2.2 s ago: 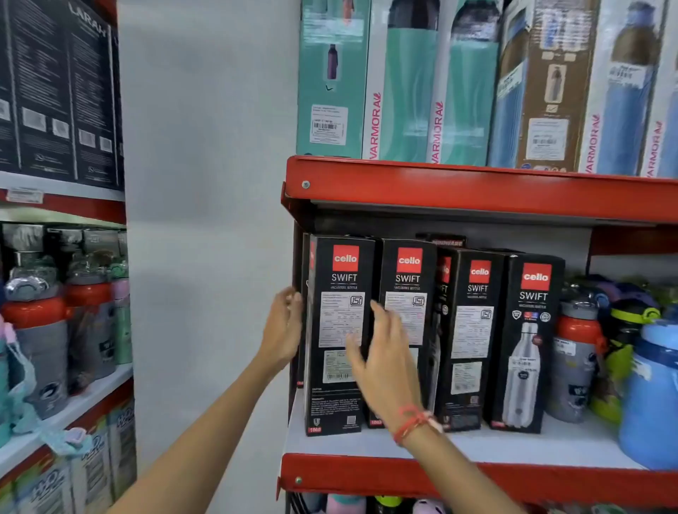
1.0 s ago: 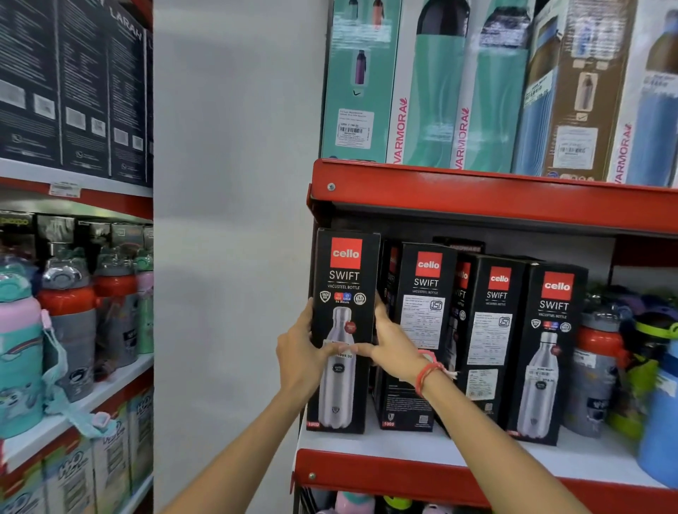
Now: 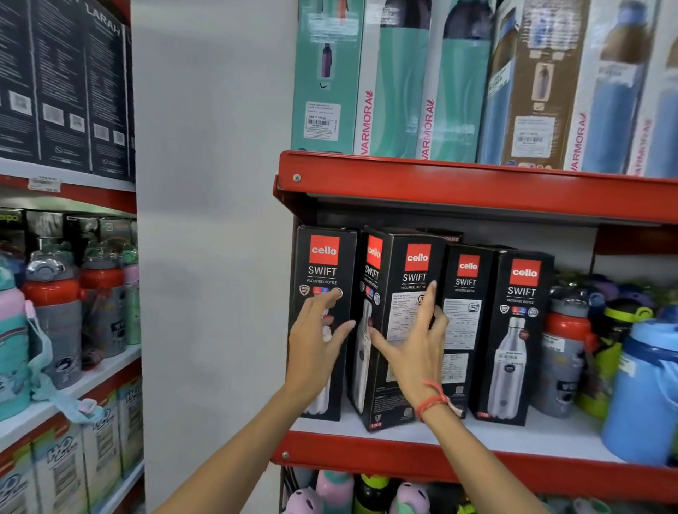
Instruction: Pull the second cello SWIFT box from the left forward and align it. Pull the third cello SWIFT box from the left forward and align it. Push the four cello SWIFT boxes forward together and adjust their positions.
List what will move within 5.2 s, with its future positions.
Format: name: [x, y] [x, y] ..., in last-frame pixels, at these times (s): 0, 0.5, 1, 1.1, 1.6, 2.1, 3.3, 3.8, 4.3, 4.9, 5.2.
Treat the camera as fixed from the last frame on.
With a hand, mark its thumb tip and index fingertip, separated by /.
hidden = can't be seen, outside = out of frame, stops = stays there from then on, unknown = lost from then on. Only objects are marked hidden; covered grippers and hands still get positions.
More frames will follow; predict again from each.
black cello SWIFT bottle box: [462, 331] [462, 331] [462, 331] [462, 331] [457, 330] [481, 328] [448, 329] [457, 331] stops
left hand: [352, 322]/[341, 289] [392, 346]/[367, 278] [387, 333]/[359, 275] [385, 334]/[357, 277] [381, 322]/[373, 282] [429, 331]/[415, 295] [436, 344]/[428, 289] [429, 316]/[423, 300] [302, 349]/[294, 331] [260, 362]/[283, 337] [262, 372]/[280, 344]
right hand: [367, 327]/[437, 281] [405, 340]/[445, 261] [398, 324]/[416, 260] [397, 325]/[415, 264] [431, 314]/[486, 284] [481, 325]/[536, 270] [470, 318]/[488, 267] [463, 295]/[484, 257] [350, 350]/[355, 331] [343, 365]/[348, 344] [348, 376]/[351, 353]

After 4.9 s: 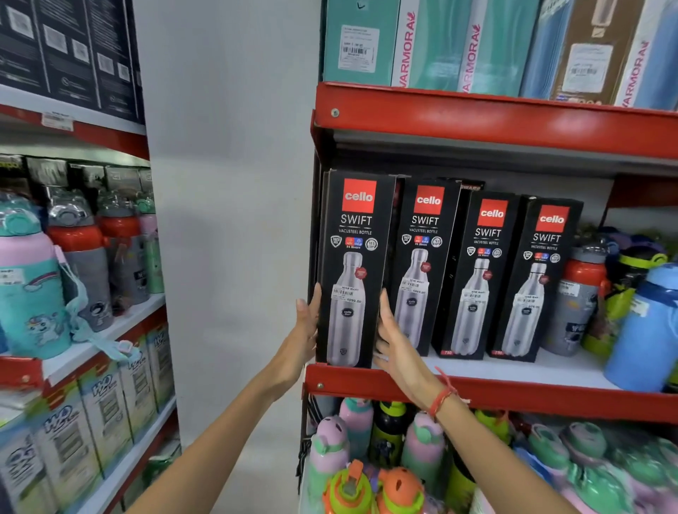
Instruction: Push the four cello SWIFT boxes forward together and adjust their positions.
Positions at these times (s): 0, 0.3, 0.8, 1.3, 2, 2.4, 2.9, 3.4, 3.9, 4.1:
black cello SWIFT bottle box: [420, 267] [420, 267] [420, 267] [421, 267] [434, 279] [435, 281] stops
black cello SWIFT bottle box: [479, 276] [479, 276] [479, 276] [479, 276] [479, 276] [479, 276] [479, 276] [482, 278] [500, 287] [504, 289]
left hand: [302, 300]/[317, 279] [307, 309]/[317, 285] [405, 315]/[404, 295] [412, 301]/[387, 297] [401, 324]/[389, 314] [416, 331]/[394, 323] [499, 325]/[465, 314] [490, 312]/[456, 309] [497, 334]/[460, 325] [501, 335]/[461, 327]
right hand: [381, 303]/[382, 286] [388, 313]/[387, 292] [446, 300]/[428, 289] [441, 305]/[437, 306] [477, 328]/[449, 333] [479, 331]/[451, 332] [516, 323]/[500, 324] [511, 318]/[496, 309] [544, 341]/[516, 328] [547, 345]/[518, 328]

